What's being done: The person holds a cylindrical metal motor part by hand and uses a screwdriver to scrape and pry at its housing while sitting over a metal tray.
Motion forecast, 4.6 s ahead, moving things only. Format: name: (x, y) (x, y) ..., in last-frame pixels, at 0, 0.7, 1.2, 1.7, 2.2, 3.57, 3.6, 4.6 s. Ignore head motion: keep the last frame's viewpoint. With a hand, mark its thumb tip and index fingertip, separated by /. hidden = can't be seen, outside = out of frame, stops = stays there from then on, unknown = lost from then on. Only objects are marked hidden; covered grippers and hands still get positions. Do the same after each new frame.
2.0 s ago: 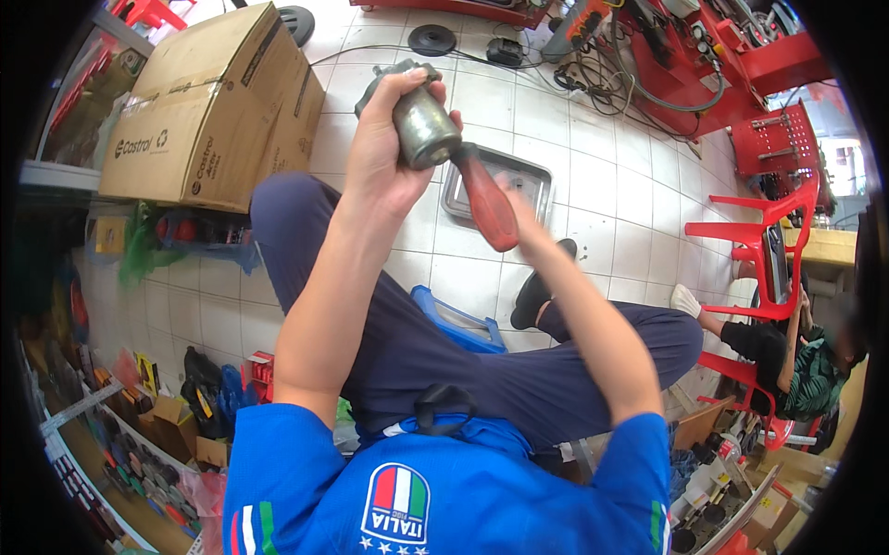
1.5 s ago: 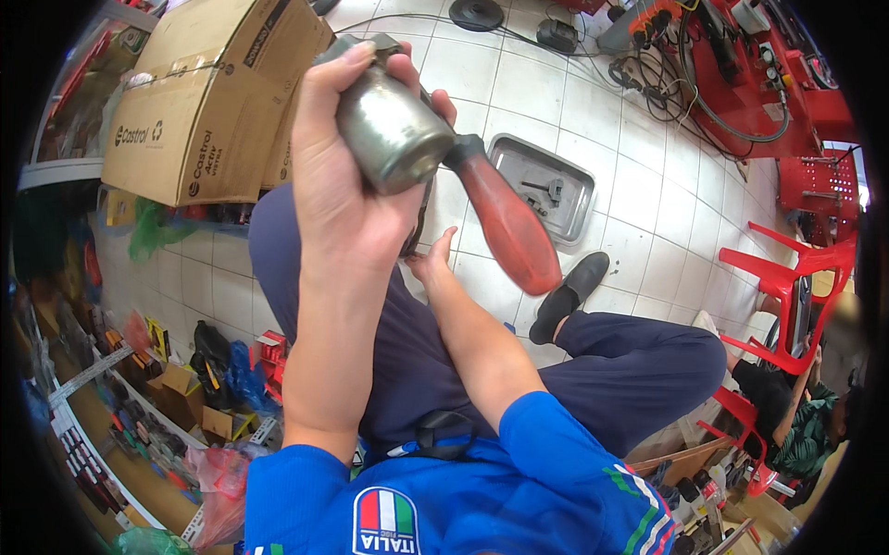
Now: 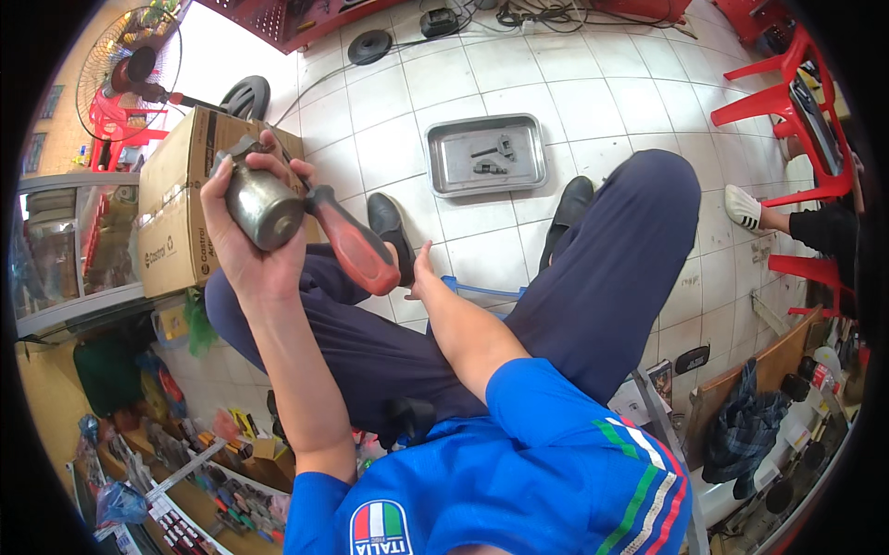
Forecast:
cylindrical metal starter motor: (261, 200) (282, 187) (351, 125) (367, 106) (375, 99) (375, 104) (377, 105) (367, 110)
red-handled screwdriver: (322, 204) (351, 195) (402, 146) (416, 130) (428, 111) (510, 169) (510, 169) (495, 159)
left hand: (222, 171)/(255, 140) (240, 157)/(284, 118) (326, 91)/(347, 79) (345, 70)/(367, 60) (358, 63)/(382, 53) (355, 66)/(372, 65) (356, 66)/(373, 65) (347, 72)/(371, 64)
right hand: (430, 240)/(416, 262) (432, 217)/(440, 233) (448, 220)/(455, 229) (466, 177)/(462, 182) (429, 133)/(445, 119) (517, 199)/(513, 158) (517, 198)/(513, 157) (505, 185)/(506, 138)

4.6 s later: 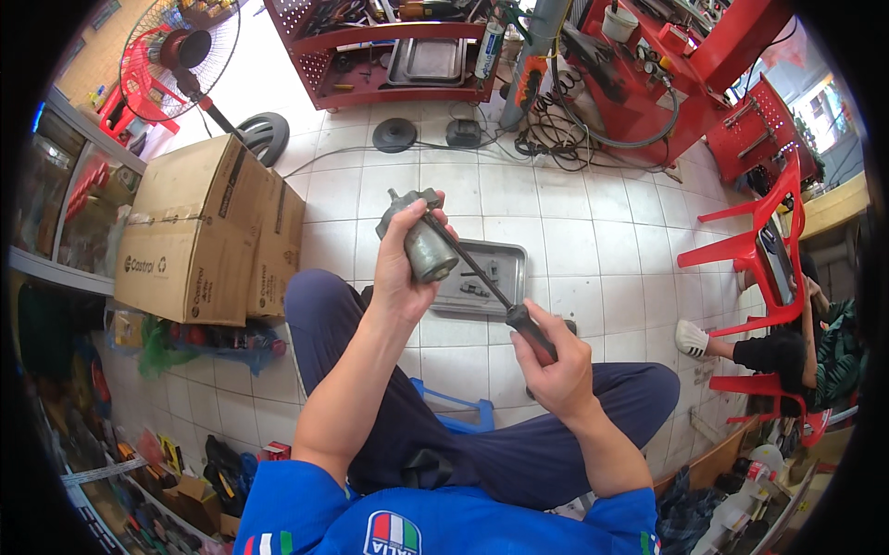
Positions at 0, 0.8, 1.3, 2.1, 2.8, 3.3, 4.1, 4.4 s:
cylindrical metal starter motor: (422, 241) (427, 208) (405, 204) (393, 203) (396, 209) (389, 212) stops
red-handled screwdriver: (517, 316) (507, 292) (506, 272) (490, 274) (487, 281) (473, 285) (471, 270) (471, 271)
left hand: (421, 203)/(434, 194) (425, 172)/(435, 173) (367, 163)/(410, 168) (353, 164)/(391, 168) (357, 166)/(385, 173) (365, 170)/(378, 169) (380, 170)/(382, 167) (381, 173)/(384, 172)
right hand: (519, 337)/(531, 302) (513, 325)/(512, 297) (540, 302)/(533, 291) (530, 304)/(515, 304) (532, 298)/(514, 301) (508, 308)/(490, 315) (514, 303)/(498, 309) (518, 299)/(506, 298)

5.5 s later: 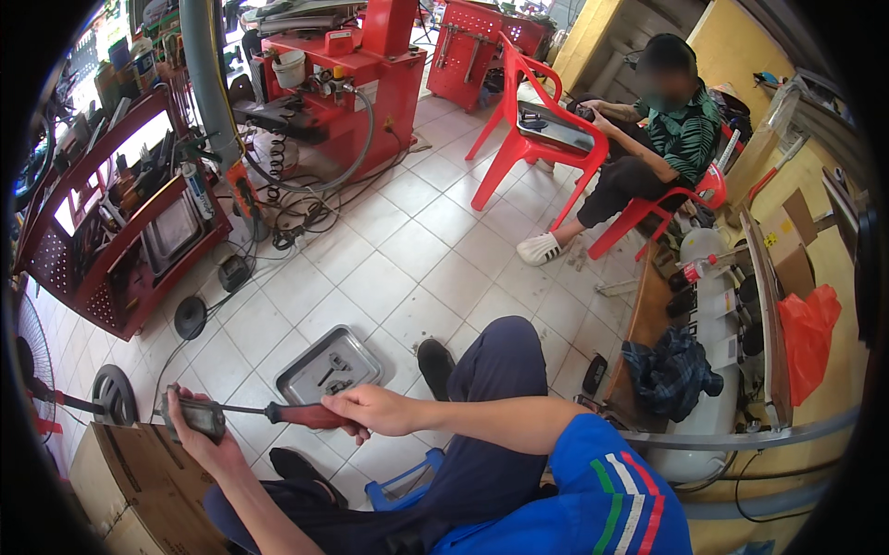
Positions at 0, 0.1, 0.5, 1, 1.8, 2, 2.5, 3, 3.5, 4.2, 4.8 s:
right hand: (327, 408)/(332, 422) (324, 405)/(327, 418) (324, 417)/(322, 407) (326, 412)/(325, 411) (328, 433)/(329, 418) (327, 428)/(329, 424) (324, 434)/(319, 411) (325, 435)/(318, 406) (322, 417)/(322, 417) (326, 411)/(322, 416) (330, 423)/(322, 409)

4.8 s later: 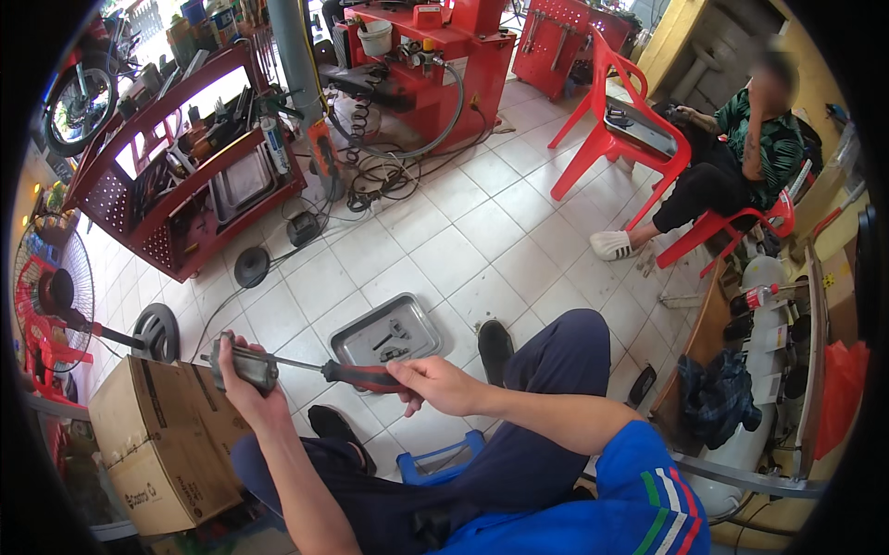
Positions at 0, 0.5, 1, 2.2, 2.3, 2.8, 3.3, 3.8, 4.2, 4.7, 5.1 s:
red-handled screwdriver: (332, 370) (328, 369) (331, 362) (335, 362) (328, 365) (333, 369) (330, 369) (325, 371) (343, 397) (375, 338) (377, 335)
left hand: (222, 340)/(226, 334) (217, 342)/(223, 336) (219, 339)/(222, 332) (223, 339)/(226, 333) (221, 338)/(223, 333) (224, 342)/(227, 332) (224, 343)/(227, 335) (218, 344)/(224, 336) (240, 338)/(248, 326) (223, 343)/(246, 332) (223, 344)/(249, 333)
right hand: (389, 386)/(382, 371) (383, 379)/(382, 370) (389, 379)/(382, 366) (390, 373)/(383, 365) (385, 374)/(379, 370) (389, 381)/(387, 373) (382, 384)/(381, 366) (377, 400)/(380, 376) (366, 427)/(374, 418) (380, 377)/(389, 368) (383, 374)/(390, 364)

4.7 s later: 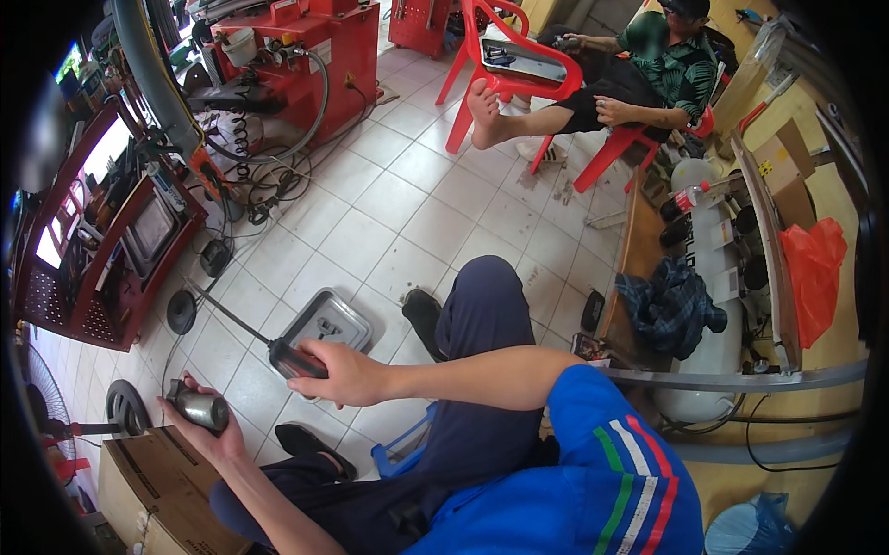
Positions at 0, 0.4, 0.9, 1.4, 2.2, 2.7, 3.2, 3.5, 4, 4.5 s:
cylindrical metal starter motor: (199, 407) (197, 402) (213, 407) (211, 405) (236, 382) (242, 375) (217, 381) (220, 385) (228, 413) (240, 410)
red-handled screwdriver: (278, 348) (279, 345) (282, 345) (283, 341) (296, 327) (306, 324) (314, 374) (316, 388) (331, 424) (338, 419)
left hand: (161, 397)/(177, 379) (161, 399)/(179, 380) (184, 393)/(197, 376) (174, 396)/(197, 368) (198, 379)/(228, 351) (244, 358)/(221, 351) (186, 376)/(205, 354) (189, 378)/(205, 358) (194, 406)/(210, 382) (206, 399)/(223, 378)
right hand: (292, 385)/(303, 372) (295, 381)/(303, 369) (297, 381)/(309, 371) (296, 377)/(306, 364) (302, 362)/(310, 351) (312, 357)/(327, 353) (331, 402)/(340, 391) (331, 414)/(342, 401) (348, 449)/(354, 437) (348, 439)/(354, 431)

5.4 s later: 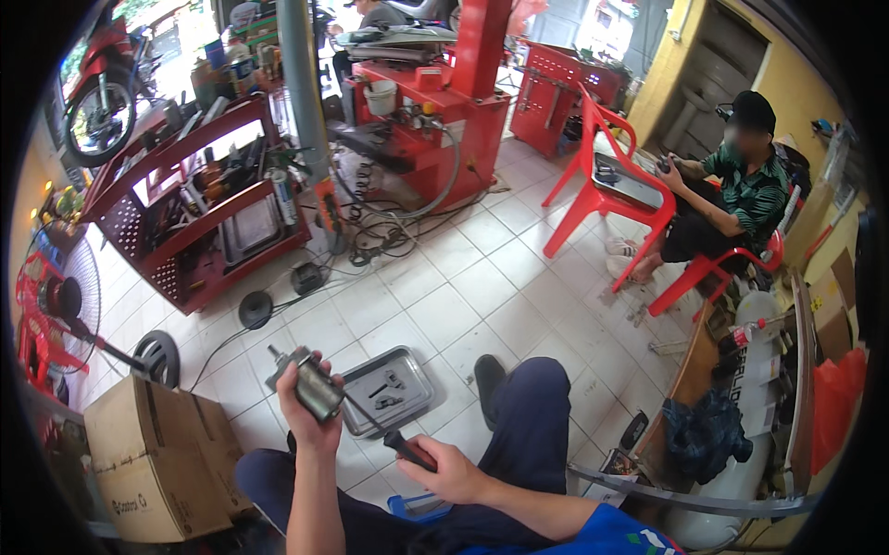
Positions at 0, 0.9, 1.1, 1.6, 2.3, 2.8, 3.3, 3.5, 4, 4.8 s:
cylindrical metal starter motor: (311, 387) (280, 372) (281, 372) (280, 374) (281, 378) (277, 381) (271, 384) (268, 383) (281, 380) (292, 380)
red-handled screwdriver: (393, 440) (358, 416) (357, 418) (356, 422) (356, 422) (354, 427) (349, 427) (354, 415) (366, 427) (376, 426)
left hand: (287, 359)/(302, 345) (261, 350)/(275, 338) (262, 349)/(276, 337) (261, 354)/(270, 343) (261, 357)/(272, 344) (254, 361)/(265, 347) (254, 361)/(262, 348) (250, 360)/(260, 346) (262, 360)/(275, 345) (277, 356)/(291, 342)
right hand: (397, 463)/(399, 453) (377, 449)/(369, 435) (376, 459)/(368, 444) (377, 463)/(371, 435) (368, 460)/(370, 446) (377, 472)/(369, 457) (376, 472)/(371, 442) (370, 452)/(370, 427) (382, 468)/(377, 450) (395, 470)/(381, 440)

